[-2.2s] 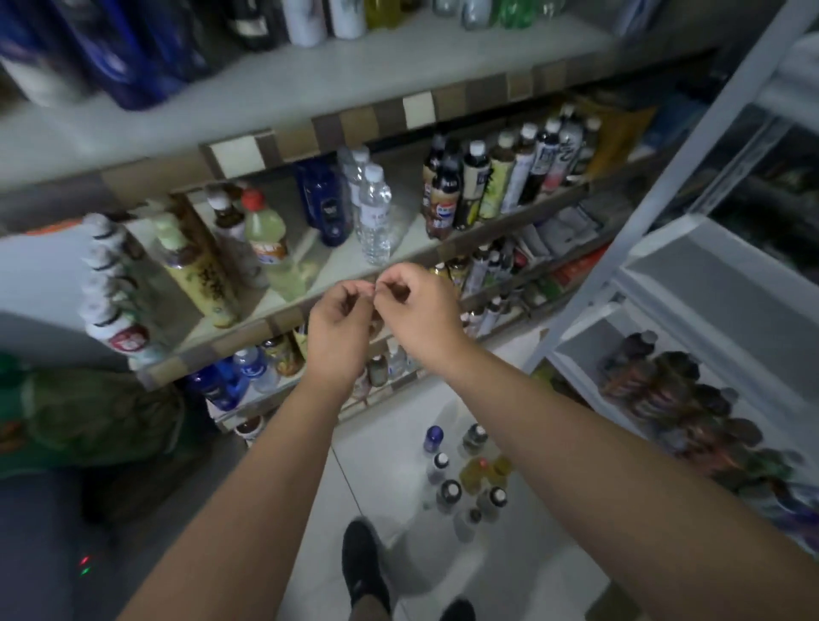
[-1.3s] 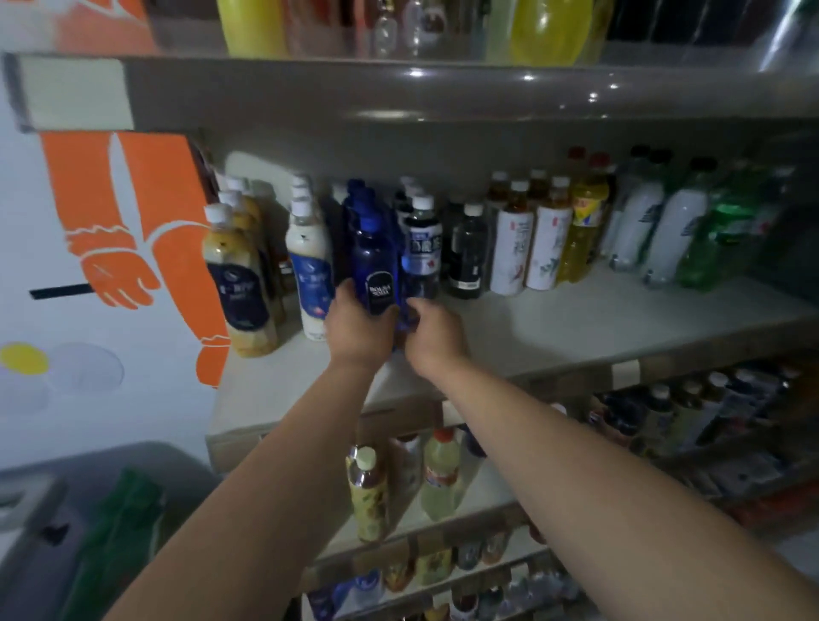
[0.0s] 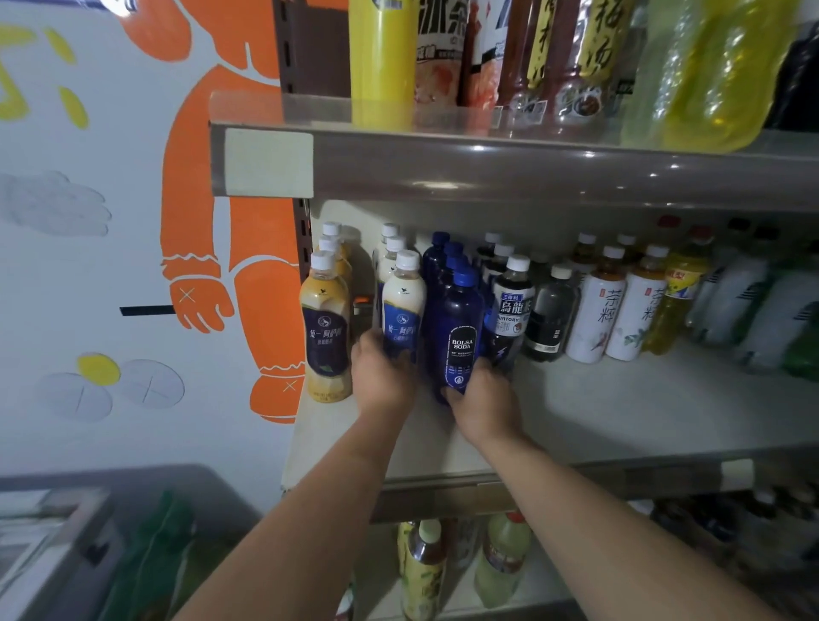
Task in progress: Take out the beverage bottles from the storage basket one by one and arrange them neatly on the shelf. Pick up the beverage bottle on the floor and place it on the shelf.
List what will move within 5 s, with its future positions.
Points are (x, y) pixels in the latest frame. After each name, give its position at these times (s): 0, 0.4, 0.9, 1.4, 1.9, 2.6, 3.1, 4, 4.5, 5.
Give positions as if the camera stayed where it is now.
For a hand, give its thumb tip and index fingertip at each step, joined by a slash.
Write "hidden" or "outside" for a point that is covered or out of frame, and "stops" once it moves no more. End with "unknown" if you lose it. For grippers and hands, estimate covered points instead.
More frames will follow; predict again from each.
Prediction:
blue Rolka Soda bottle: outside outside outside outside outside outside outside outside (564, 492) (478, 366)
left hand: (403, 355)/(385, 336) (404, 352)/(384, 334) (483, 376)/(434, 340) (484, 381)/(434, 342) (636, 496)/(635, 475) outside outside outside (552, 501)/(527, 439) (439, 385)/(460, 361)
right hand: (443, 386)/(470, 373) (448, 382)/(468, 381) (483, 361)/(508, 355) (487, 363)/(508, 356) (658, 476)/(665, 455) outside outside outside (600, 493)/(562, 434) (450, 396)/(476, 349)

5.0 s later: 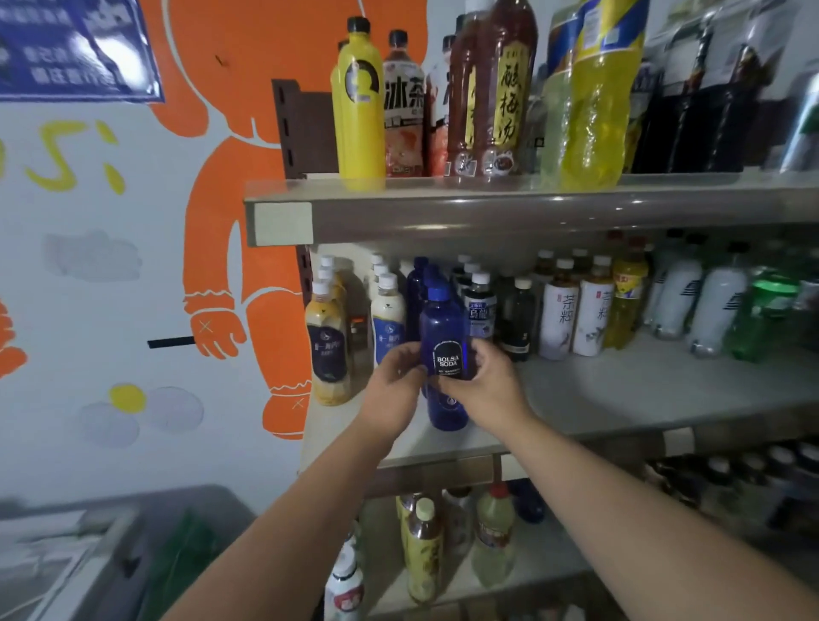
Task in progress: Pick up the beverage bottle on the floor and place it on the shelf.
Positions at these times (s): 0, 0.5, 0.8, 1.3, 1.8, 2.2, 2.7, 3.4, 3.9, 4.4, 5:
tea bottle with white label: outside outside outside outside outside outside outside outside (600, 403) (580, 344) (583, 309)
left hand: (417, 376)/(432, 356) (425, 387)/(425, 375) (428, 383)/(424, 384) (522, 483)/(537, 481) outside outside outside outside/(668, 592) (646, 405)/(583, 357) (602, 328)/(567, 311) (583, 350)/(580, 334)
right hand: (424, 383)/(444, 347) (422, 381)/(439, 355) (426, 384)/(441, 357) (537, 475)/(540, 468) outside outside outside (669, 565)/(734, 593) (594, 480)/(589, 400) (552, 387)/(583, 347) (562, 342)/(578, 324)

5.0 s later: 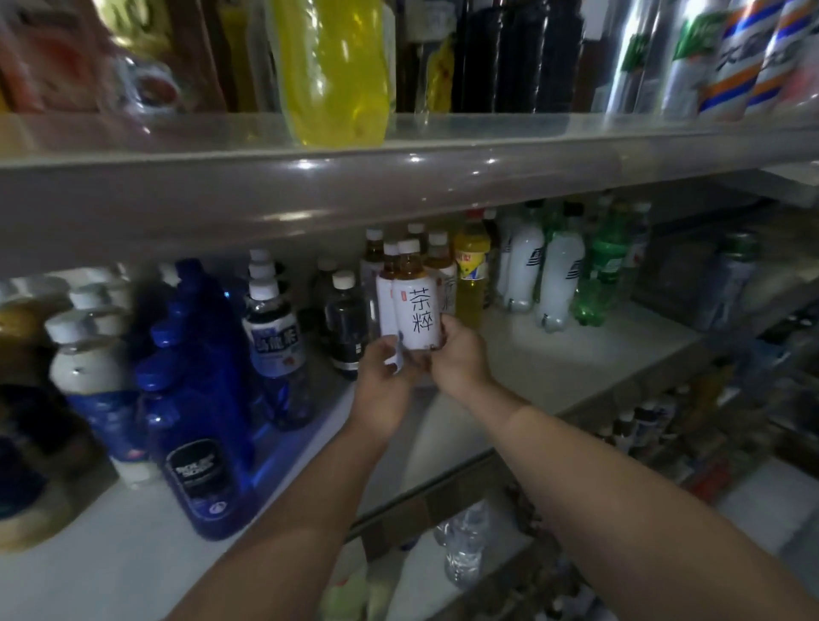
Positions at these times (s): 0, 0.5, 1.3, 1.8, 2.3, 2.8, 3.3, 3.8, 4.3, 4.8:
clear Forest Soda bottle: outside outside outside outside outside outside outside (512, 495) (316, 433) (358, 369)
left hand: (420, 367)/(412, 349) (402, 366)/(395, 352) outside outside outside outside outside (583, 522)/(502, 427) (321, 418)/(301, 363) (336, 415)/(320, 379)
right hand: (398, 356)/(417, 325) (401, 362)/(418, 337) outside outside outside outside outside (561, 528)/(536, 427) (272, 514)/(313, 419) (345, 402)/(358, 362)

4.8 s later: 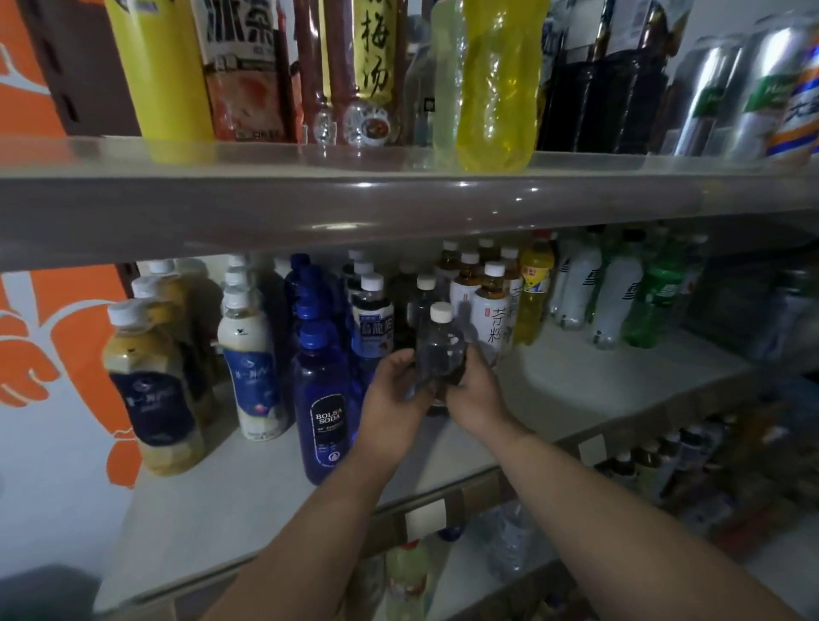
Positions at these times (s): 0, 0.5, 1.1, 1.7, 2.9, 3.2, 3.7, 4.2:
clear Forest Soda bottle: (439, 359) (439, 345) hidden hidden hidden (437, 341) stops
clear Forest Soda bottle: outside outside outside outside outside outside (520, 471) (466, 376)
left hand: (432, 390)/(417, 360) (424, 399)/(425, 374) outside outside outside outside/(663, 591) (538, 495)/(516, 427) (449, 450)/(468, 428)
right hand: (427, 385)/(440, 352) (428, 380)/(442, 351) outside outside outside outside/(730, 523) (483, 538)/(511, 456) (440, 422)/(460, 367)

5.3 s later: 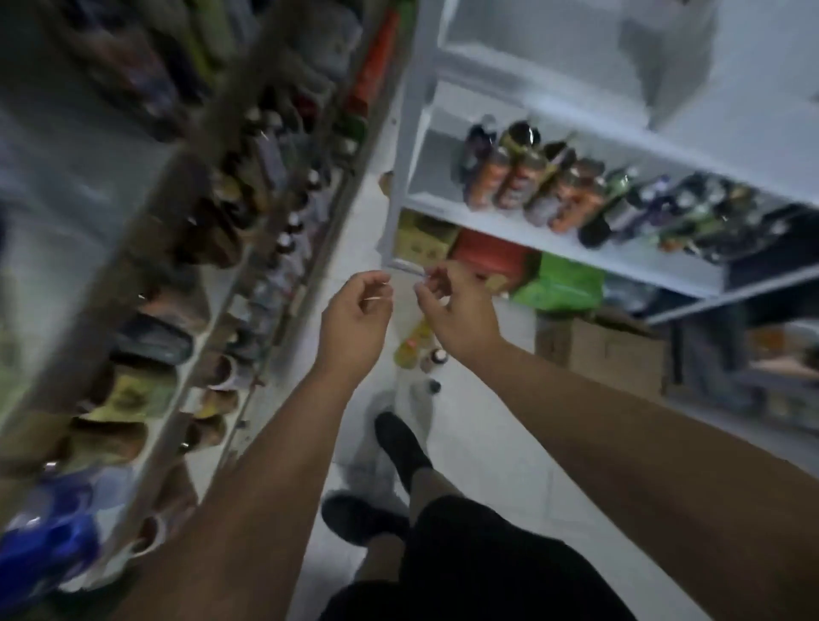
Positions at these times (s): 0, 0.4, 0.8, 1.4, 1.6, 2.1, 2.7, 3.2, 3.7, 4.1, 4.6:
yellow soda bottle with red cap: (408, 351) (408, 351) (403, 349) (359, 285) (267, 158) hidden hidden hidden hidden hidden hidden
left hand: (386, 296)/(391, 276) (396, 357)/(401, 345) (388, 359)/(389, 355) (371, 293)/(340, 263) (311, 187)/(254, 125) unknown
right hand: (416, 286)/(425, 275) (408, 361)/(411, 341) (412, 350)/(410, 338) (362, 271)/(362, 254) (233, 119)/(240, 85) unknown

